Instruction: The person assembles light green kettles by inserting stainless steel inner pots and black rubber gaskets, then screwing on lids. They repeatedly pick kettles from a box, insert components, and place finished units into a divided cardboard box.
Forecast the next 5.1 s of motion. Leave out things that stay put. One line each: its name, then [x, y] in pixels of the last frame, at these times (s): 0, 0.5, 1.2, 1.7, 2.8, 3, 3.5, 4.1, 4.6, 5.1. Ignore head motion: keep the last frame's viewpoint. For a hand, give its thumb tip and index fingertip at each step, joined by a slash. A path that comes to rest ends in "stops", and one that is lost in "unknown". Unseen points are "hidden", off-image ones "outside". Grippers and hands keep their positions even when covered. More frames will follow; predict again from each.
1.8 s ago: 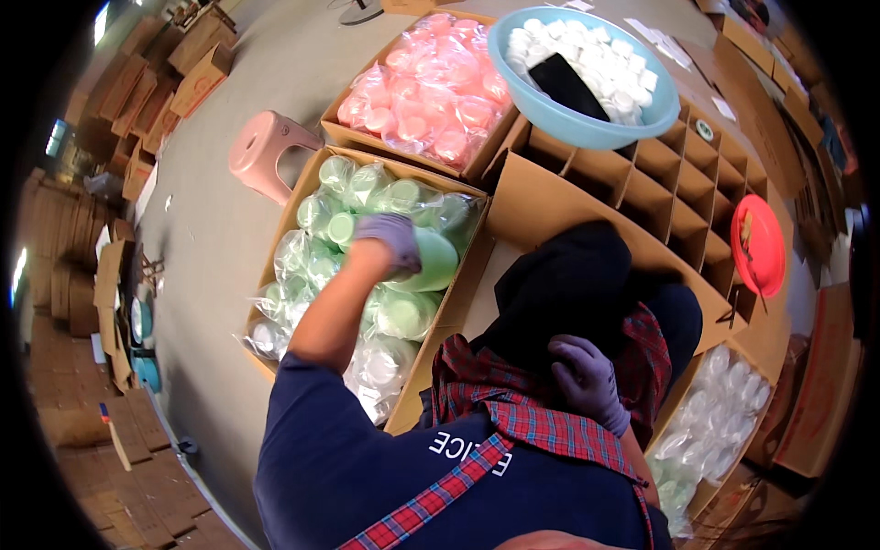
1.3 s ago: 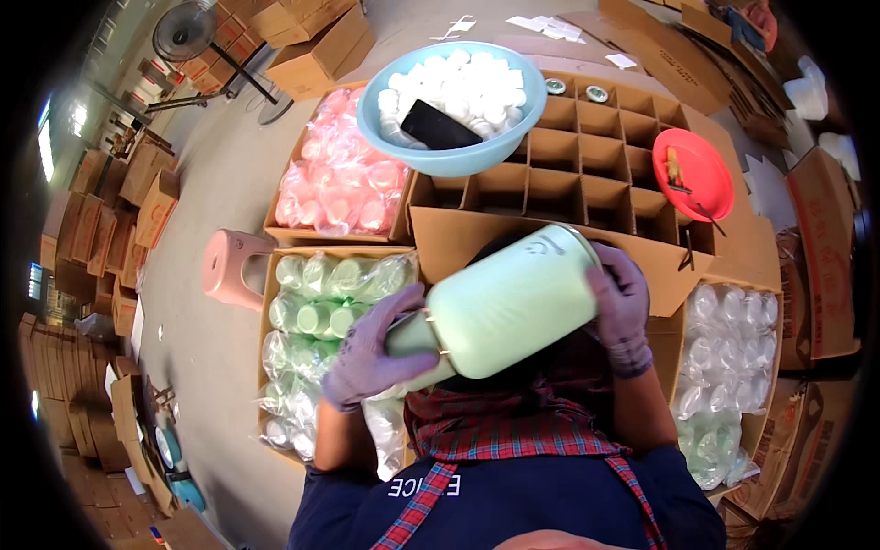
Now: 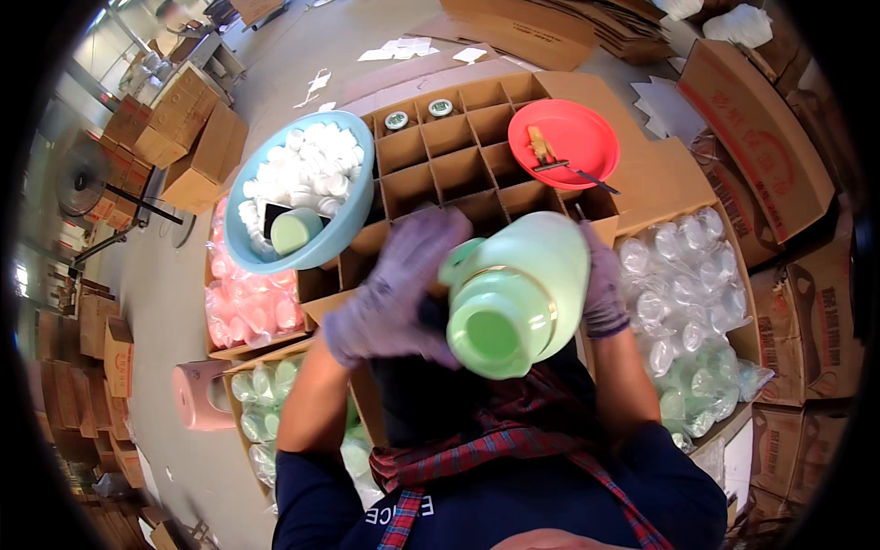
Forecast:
light green kettle body: [523, 286] [460, 361] [464, 415] [511, 415] [498, 412] [489, 417] [449, 423] [450, 383] [464, 362] [474, 360]
thin black-handled knife: [594, 180] [590, 235] [563, 376] [564, 424] [607, 333] [616, 311] [590, 335] [549, 380] [534, 424] [529, 428]
left hand: [453, 340]/[439, 213] [445, 408]/[400, 346] [471, 421]/[440, 358] [525, 426]/[497, 377] [516, 401]/[496, 358] [513, 393]/[491, 360] [501, 383]/[499, 370] [401, 363]/[395, 352] [427, 401]/[422, 388] [451, 400]/[446, 390]
right hand: [567, 236]/[556, 233] [547, 182]/[552, 172] [582, 374]/[560, 355] [583, 426]/[585, 416] [567, 396]/[572, 386] [553, 398]/[555, 378] [539, 420]/[524, 391] [567, 390]/[548, 369] [551, 436]/[543, 427] [550, 436]/[547, 431]

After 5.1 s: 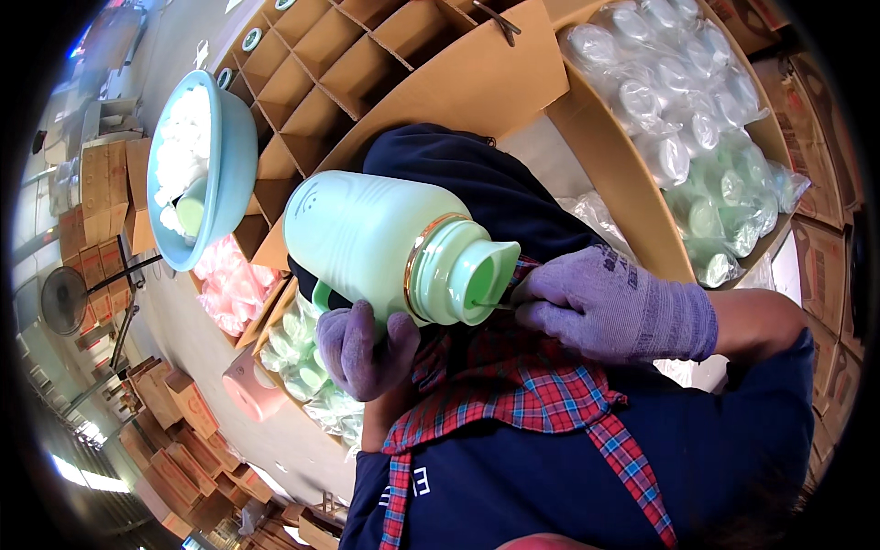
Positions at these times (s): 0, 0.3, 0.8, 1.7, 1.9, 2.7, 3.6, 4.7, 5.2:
light green kettle body: [388, 247] [391, 246] [389, 243] [338, 205] [337, 216] [418, 302] [367, 228] stops
thin black-handled knife: [506, 307] [519, 286] [515, 283] outside outside outside stops
round green base with black center: hidden hidden hidden hidden hidden [378, 182] [274, 153] [289, 102] [307, 85]
left hand: [391, 305]/[363, 303] [400, 302]/[370, 303] [398, 300]/[367, 298] [269, 241]/[269, 233] [278, 254]/[269, 246] [314, 311]/[299, 280] [314, 169]/[285, 126] [280, 109]/[285, 93] [315, 105]/[274, 97]
right hand: [530, 318]/[530, 307] [543, 294]/[550, 282] [546, 296]/[549, 275] outside outside [335, 280]/[320, 244] [279, 139]/[255, 133] [292, 51]/[315, 35] [285, 2]/outside

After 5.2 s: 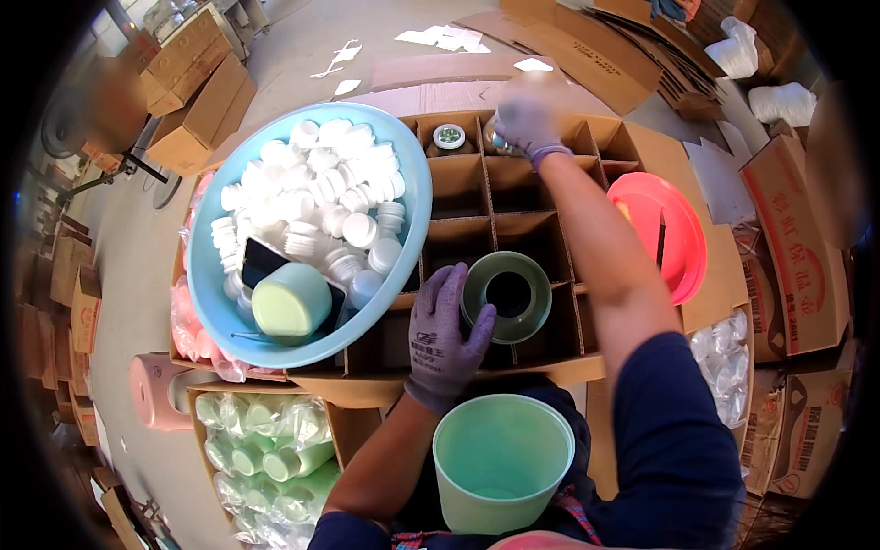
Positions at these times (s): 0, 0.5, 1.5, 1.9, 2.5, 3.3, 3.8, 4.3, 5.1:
light green kettle body: [502, 465] [502, 465] [567, 521] outside [533, 515] [490, 528] [490, 528] [494, 543] [491, 539]
light green cup-shaped lid: [291, 301] [291, 301] [291, 301] [291, 301] [291, 301] [275, 260] [288, 341] stops
round green base with black center: [506, 296] [506, 341] [506, 341] [506, 341] [506, 341] [506, 341] [460, 354] [496, 493] [498, 495]
shiny silver inner pot: [503, 135] [540, 325] [583, 526] outside [549, 541] [487, 502] [487, 502] hidden hidden
left hand: [489, 313]/[460, 264] [536, 361]/[427, 227] outside outside [468, 541]/[460, 511] [302, 292]/[247, 228] [442, 401]/[407, 342] [460, 529]/[491, 484] [429, 438]/[435, 404]
right hand: [499, 130]/[510, 112] [597, 354]/[655, 241] [607, 494]/[604, 476] [642, 451]/[616, 424] [591, 514]/[588, 478] [518, 474]/[498, 428] [465, 373]/[482, 282] [557, 491]/[520, 471] outside/[523, 493]

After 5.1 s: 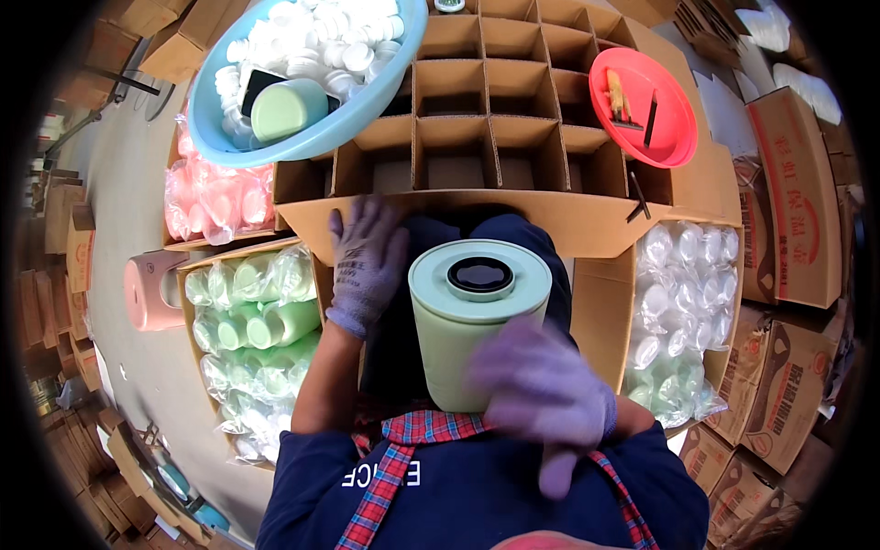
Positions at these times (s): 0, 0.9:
light green kettle body: [470, 344] [478, 393]
round green base with black center: [480, 279] [478, 341]
left hand: [412, 254]/[421, 221] [420, 265]/[440, 220]
right hand: [517, 417]/[508, 292] [521, 360]/[491, 348]

